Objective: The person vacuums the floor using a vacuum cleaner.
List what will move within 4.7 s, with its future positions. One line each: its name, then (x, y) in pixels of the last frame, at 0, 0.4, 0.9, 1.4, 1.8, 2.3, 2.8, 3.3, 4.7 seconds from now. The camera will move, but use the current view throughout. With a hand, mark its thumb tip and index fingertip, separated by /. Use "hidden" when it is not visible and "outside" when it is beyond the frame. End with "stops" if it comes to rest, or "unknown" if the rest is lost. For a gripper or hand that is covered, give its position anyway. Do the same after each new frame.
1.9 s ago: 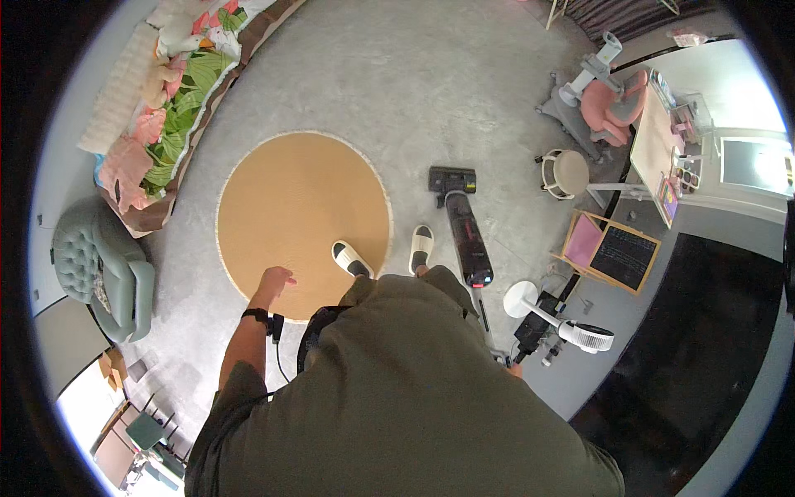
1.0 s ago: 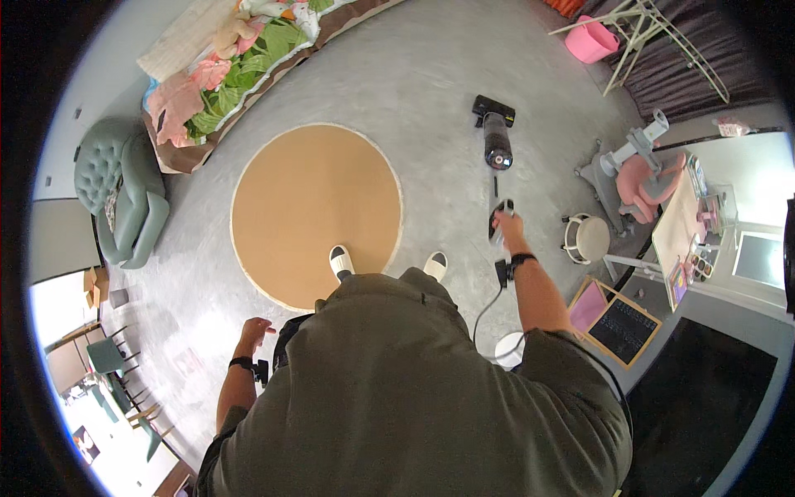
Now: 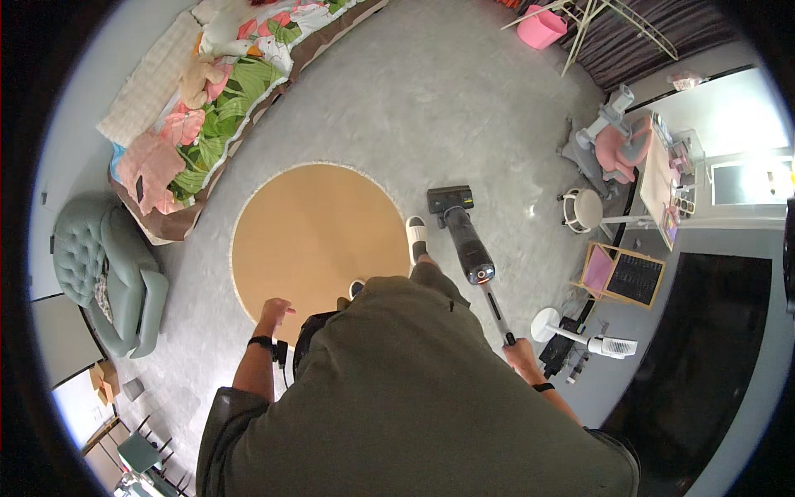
black upright vacuum cleaner: (470, 248) (445, 140) (437, 75) (430, 173) (456, 210) (400, 114) (383, 88) (452, 184) (285, 82)
left hand: (287, 302)/(289, 304) (292, 321)/(294, 325) (318, 373)/(320, 375) (291, 298)/(296, 303) (289, 323)/(290, 317) (314, 323)/(317, 326) (341, 385)/(343, 387) (303, 315)/(307, 320) (327, 348)/(332, 351)
right hand: (506, 345)/(513, 348) (487, 217)/(494, 224) (459, 124)/(462, 126) (497, 264)/(503, 273) (531, 288)/(543, 296) (465, 171)/(471, 176) (429, 138)/(433, 143) (558, 243)/(563, 244) (291, 114)/(295, 117)

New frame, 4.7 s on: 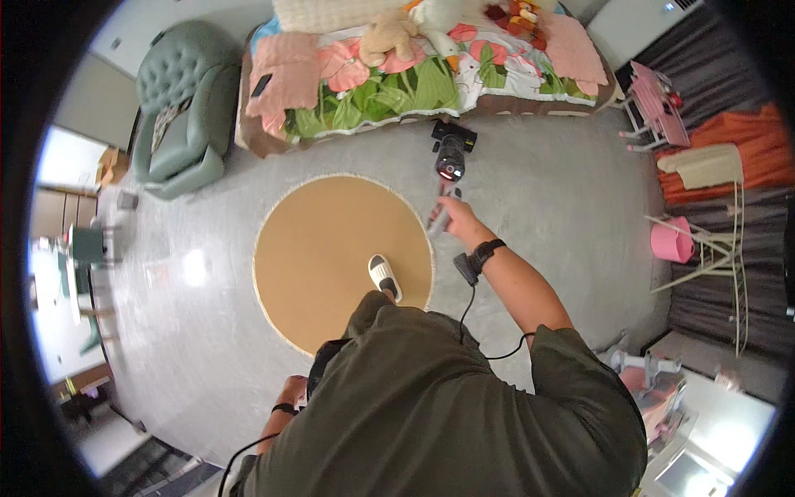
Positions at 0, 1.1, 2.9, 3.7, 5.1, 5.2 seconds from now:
black upright vacuum cleaner: (451, 158) (538, 101) (454, 98) (542, 175) (487, 399) (493, 394)
left hand: (304, 384)/(306, 389) (296, 340)/(299, 344) (262, 282)/(262, 282) (278, 245)/(279, 250) (354, 296)/(359, 297) (355, 294)/(360, 295)
right hand: (431, 197)/(432, 199) (489, 102)/(496, 101) (373, 86)/(366, 88) (514, 203)/(511, 207) (455, 489)/(451, 492) (456, 480)/(451, 484)

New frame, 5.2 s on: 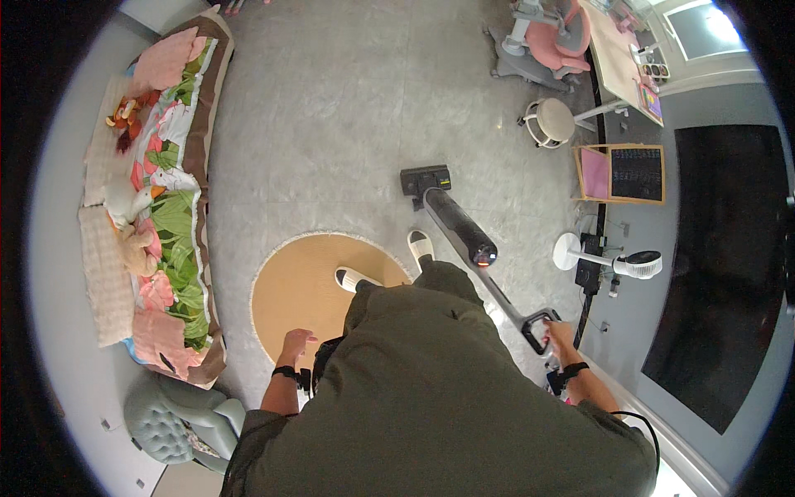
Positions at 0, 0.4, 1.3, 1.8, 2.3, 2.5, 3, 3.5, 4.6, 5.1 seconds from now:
black upright vacuum cleaner: (463, 231) (451, 144) (476, 249) (497, 219) (508, 148) (519, 170) (505, 248) (513, 234) (518, 181) (516, 194)
left hand: (307, 336)/(311, 331) (308, 334)/(311, 335) (307, 336)/(310, 334) (310, 345)/(314, 344) (315, 360)/(318, 360) (322, 352)/(324, 353) (325, 324)/(326, 329) (351, 233)/(347, 239) (374, 115)/(362, 121) (284, 317)/(281, 319)
right hand: (545, 317)/(546, 324) (497, 211)/(500, 220) (496, 339)/(499, 349) (511, 287)/(513, 298) (528, 215)/(530, 220) (529, 252)/(531, 256) (542, 358)/(550, 356) (547, 351)/(550, 355) (531, 292)/(532, 299) (538, 302)/(540, 308)

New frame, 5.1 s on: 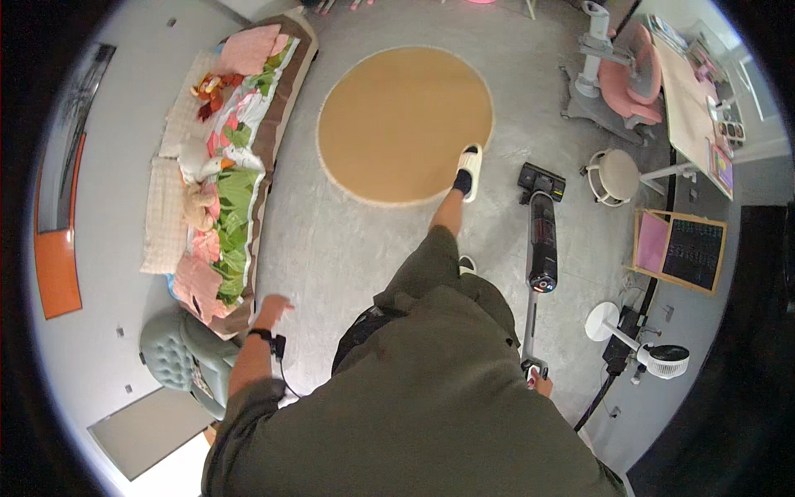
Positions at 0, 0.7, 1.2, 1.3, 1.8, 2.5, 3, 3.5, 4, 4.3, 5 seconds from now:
black upright vacuum cleaner: (543, 246) (527, 228) (516, 221) (527, 226) (524, 222) (480, 266) (440, 306) (535, 299) (531, 357) (500, 410) (593, 369)
left hand: (289, 305)/(287, 305) (323, 238)/(323, 240) (293, 246)/(293, 245) (296, 235)/(298, 235) (311, 216)/(315, 215) (333, 190)/(336, 193) (269, 282)/(267, 286) (303, 280)/(306, 281) (317, 342)/(319, 343) (337, 374)/(339, 374) (366, 431)/(367, 430)
right hand: (533, 367)/(534, 372) (505, 335)/(505, 340) (485, 324)/(484, 329) (487, 328)/(487, 333) (487, 320)/(488, 327) (428, 373)/(427, 379) (425, 385)/(419, 393) (502, 364)/(503, 366) (487, 426)/(495, 428) (471, 462)/(467, 469) (568, 397)/(564, 402)

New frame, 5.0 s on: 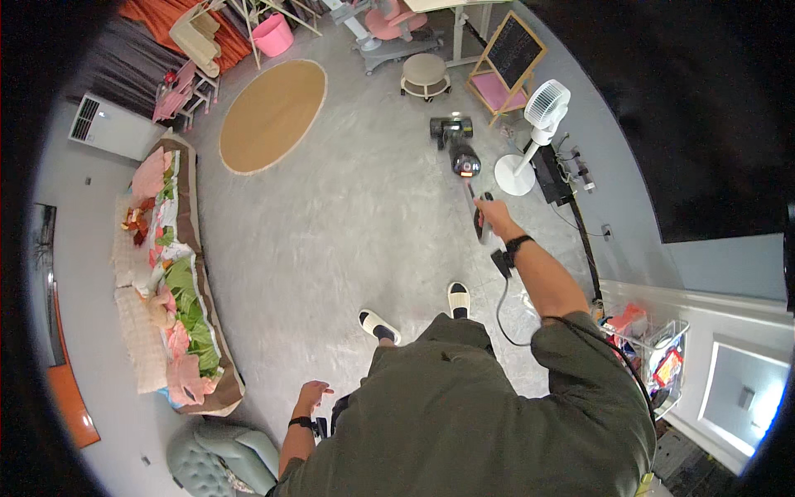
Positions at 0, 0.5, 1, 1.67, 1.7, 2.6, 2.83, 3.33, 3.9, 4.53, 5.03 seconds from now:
black upright vacuum cleaner: (462, 155) (478, 169) (497, 294) (514, 214) (514, 206) (516, 304) (514, 344) (501, 260) (445, 176) (507, 337) (522, 371)
left hand: (324, 382)/(327, 384) (337, 418)/(341, 418) (336, 392)/(339, 390) (364, 437)/(362, 436) (365, 437)/(362, 437) (362, 427)/(365, 426) (370, 430)/(373, 430) (399, 449)/(401, 448) outside/(426, 496) (360, 437)/(364, 437) (374, 436)/(375, 436)
right hand: (477, 202)/(481, 212) (498, 241)/(508, 244) (519, 381)/(527, 388) (527, 262)/(529, 276) (525, 255)/(527, 268) (539, 379)/(544, 388) (554, 416)/(561, 422) (546, 320)/(555, 328) (473, 215)/(477, 222) (547, 415)/(558, 414) (550, 419)/(552, 431)

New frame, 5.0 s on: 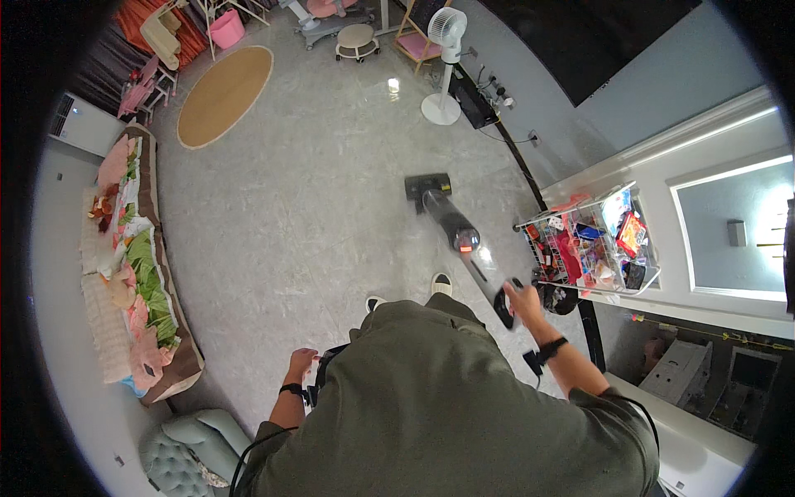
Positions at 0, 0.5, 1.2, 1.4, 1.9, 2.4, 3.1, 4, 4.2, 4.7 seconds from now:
black upright vacuum cleaner: (455, 227) (452, 165) (495, 239) (488, 197) (499, 192) (515, 272) (530, 171) (538, 242) (549, 234) (541, 217)
left hand: (314, 350)/(316, 352) (322, 381)/(320, 383) (319, 341)/(320, 340) (317, 355)/(321, 354) (310, 374)/(307, 375) (326, 323)/(327, 325) (319, 380)/(317, 382) (313, 338)/(311, 338) (319, 338)/(319, 338) (323, 382)/(323, 381)
right hand: (504, 283)/(513, 303) (494, 241)/(503, 238) (517, 313)/(520, 328) (512, 263)/(516, 277) (513, 271)/(519, 269) (519, 359)/(521, 369) (549, 219)/(556, 222) (532, 298)/(532, 310) (534, 271)/(531, 280) (551, 268)/(556, 273)

